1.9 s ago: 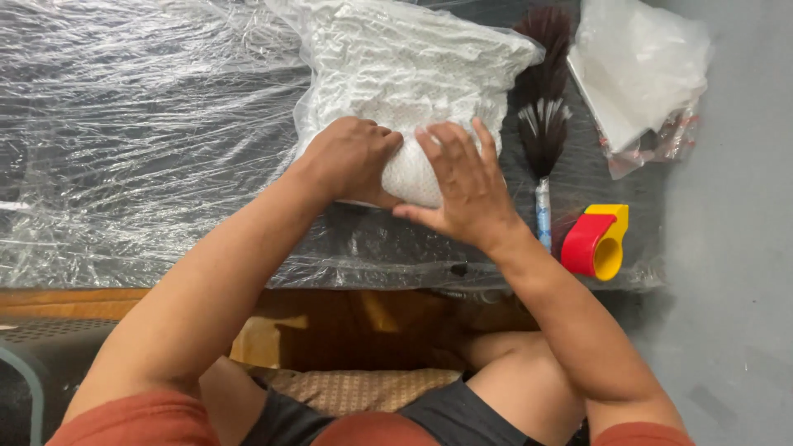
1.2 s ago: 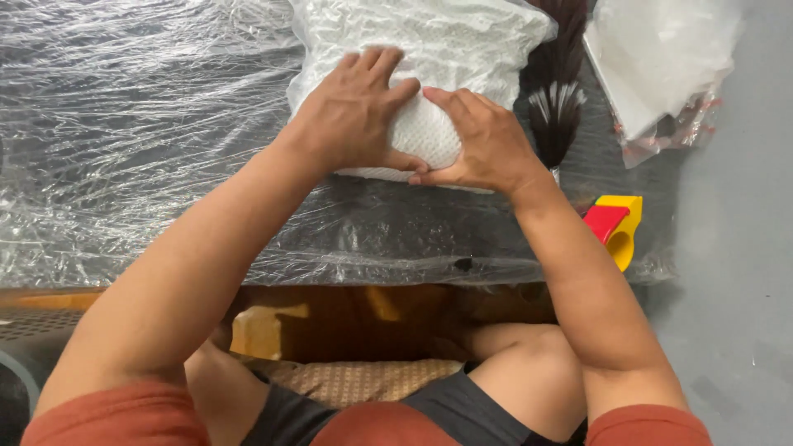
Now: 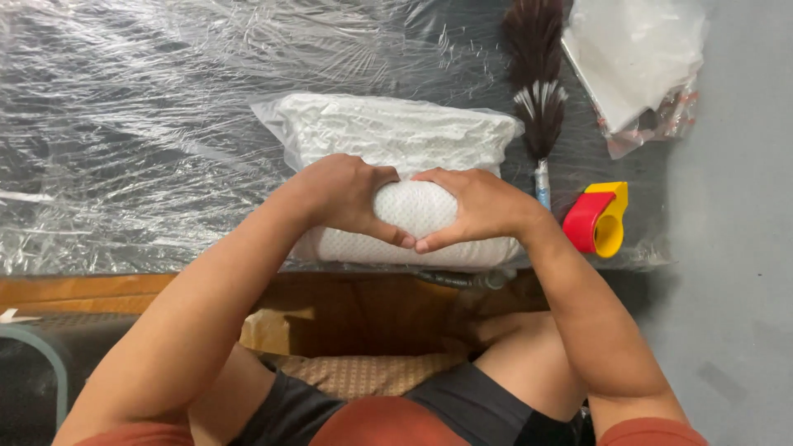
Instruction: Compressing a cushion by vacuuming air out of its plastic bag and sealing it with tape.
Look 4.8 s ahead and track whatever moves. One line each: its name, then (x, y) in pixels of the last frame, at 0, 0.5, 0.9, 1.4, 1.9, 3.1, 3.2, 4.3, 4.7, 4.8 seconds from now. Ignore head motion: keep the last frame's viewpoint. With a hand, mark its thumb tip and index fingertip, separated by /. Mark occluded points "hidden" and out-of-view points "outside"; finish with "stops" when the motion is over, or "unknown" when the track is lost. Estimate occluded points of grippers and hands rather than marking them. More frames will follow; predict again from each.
white cushion in clear plastic bag: (399, 181) (394, 155) (390, 155) (378, 159) (375, 160) (393, 149) (388, 147) (385, 192) (395, 220) (394, 219)
left hand: (410, 246)/(387, 186) (406, 172)/(387, 164) (404, 113)/(382, 144) (411, 167)/(383, 124) (405, 162)/(366, 140) (418, 108)/(382, 96) (422, 107)/(382, 90) (398, 268)/(389, 138) (388, 285)/(405, 179) (388, 289)/(404, 185)
right hand: (422, 255)/(414, 181) (424, 189)/(412, 158) (431, 158)/(412, 147) (415, 160)/(403, 146) (402, 143)/(406, 123) (385, 76)/(392, 96) (379, 78)/(400, 101) (387, 197)/(411, 177) (383, 255)/(415, 194) (388, 266)/(415, 194)

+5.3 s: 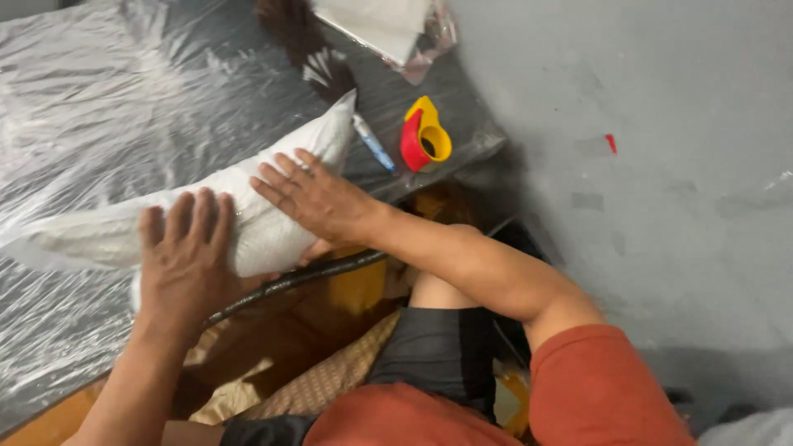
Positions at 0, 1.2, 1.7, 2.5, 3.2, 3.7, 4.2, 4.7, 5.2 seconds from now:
white cushion in clear plastic bag: (229, 223) (246, 153) (260, 153) (267, 160) (263, 159) (230, 203) (249, 197) stops
strip of clear tape: hidden outside outside outside outside (559, 177) (244, 212) (243, 224) (231, 227)
left hand: (274, 281)/(220, 195) (252, 237)/(215, 176) (252, 228)/(225, 175) (249, 231)/(222, 181) (264, 238)/(229, 182) (266, 251)/(258, 194) (282, 248)/(270, 197) stops
right hand: (306, 265)/(254, 179) (264, 169)/(234, 154) (637, 194)/(650, 190) outside outside (611, 176)/(588, 192) (280, 159)/(299, 187) (282, 181)/(298, 209) (280, 199)/(293, 225)

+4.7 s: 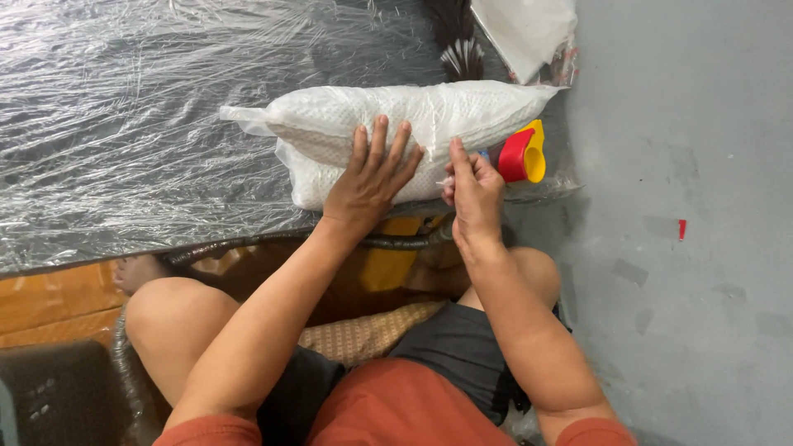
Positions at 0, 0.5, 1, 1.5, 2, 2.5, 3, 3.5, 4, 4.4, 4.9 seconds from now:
strip of clear tape: (441, 161) (433, 159) (429, 161) (424, 167) (421, 174) (424, 175) (410, 169) (410, 169) (425, 163) (429, 164) (423, 169)
left hand: (385, 195)/(418, 148) (387, 192)/(418, 144) (388, 193)/(416, 139) (386, 191)/(416, 141) (390, 185)/(418, 141) (389, 180)/(417, 139) (387, 173)/(414, 139) (387, 174)/(413, 140) (391, 192)/(418, 138) stops
right hand: (458, 141)/(452, 171) (451, 155)/(442, 182) (444, 160)/(436, 187) (441, 160)/(434, 186) (427, 185)/(424, 196) (463, 186)/(452, 193) (417, 117)/(400, 89) (418, 109)/(415, 81) (442, 183)/(439, 177) (432, 188)/(433, 192) (423, 197)/(417, 202)

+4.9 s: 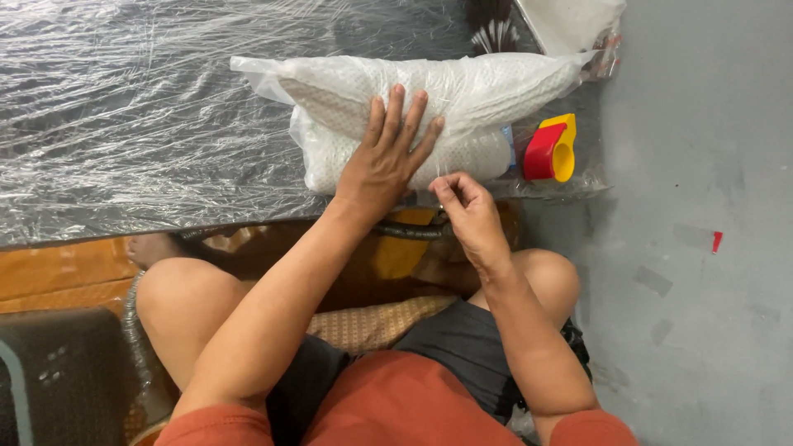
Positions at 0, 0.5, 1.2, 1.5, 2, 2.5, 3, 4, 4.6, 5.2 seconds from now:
white cushion in clear plastic bag: (416, 116) (416, 112) (419, 110) (421, 109) (426, 107) (427, 107) (425, 106) (431, 108) stops
strip of clear tape: (441, 149) (448, 144) (450, 144) (450, 144) (458, 141) (452, 144) (450, 143) (455, 146) stops
left hand: (407, 181)/(435, 119) (414, 192)/(436, 113) (418, 187)/(433, 113) (420, 189)/(433, 114) (423, 185)/(423, 119) (424, 182)/(438, 103) (417, 163)/(434, 102) (431, 178)/(432, 100) (417, 179)/(433, 99) (417, 183)/(434, 100)
right hand: (437, 181)/(430, 187) (449, 182)/(450, 204) (451, 185)/(454, 202) (451, 185)/(454, 201) (451, 185)/(454, 203) (437, 189)/(441, 207) (432, 186)/(438, 197) (428, 178)/(436, 180) (429, 178)/(445, 204) (430, 175)/(449, 203)

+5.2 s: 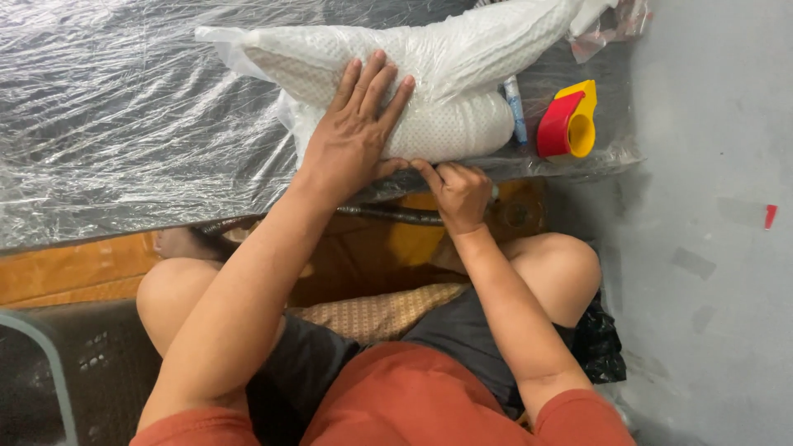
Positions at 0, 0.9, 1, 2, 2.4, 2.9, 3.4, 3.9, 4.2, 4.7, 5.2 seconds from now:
white cushion in clear plastic bag: (409, 89) (406, 96) (406, 92) (403, 95) (403, 92) (404, 85) (395, 89) (403, 89) (402, 85) (411, 81) (388, 83)
left hand: (403, 167)/(408, 76) (396, 172)/(407, 78) (394, 172)/(407, 77) (391, 175)/(405, 78) (399, 171)/(405, 79) (399, 167)/(403, 82) (397, 171)/(406, 79) (400, 166)/(405, 73) (408, 161)/(406, 69) (405, 137)/(389, 44) (379, 75)/(321, 51)
right hand: (418, 158)/(442, 186) (427, 158)/(404, 128) (424, 160)/(402, 132) (413, 177)/(419, 139) (416, 141)/(418, 95) (398, 56)/(399, 22) (404, 128)/(416, 69) (399, 161)/(426, 92) (387, 164)/(419, 93) (409, 164)/(431, 151) (415, 159)/(407, 166)

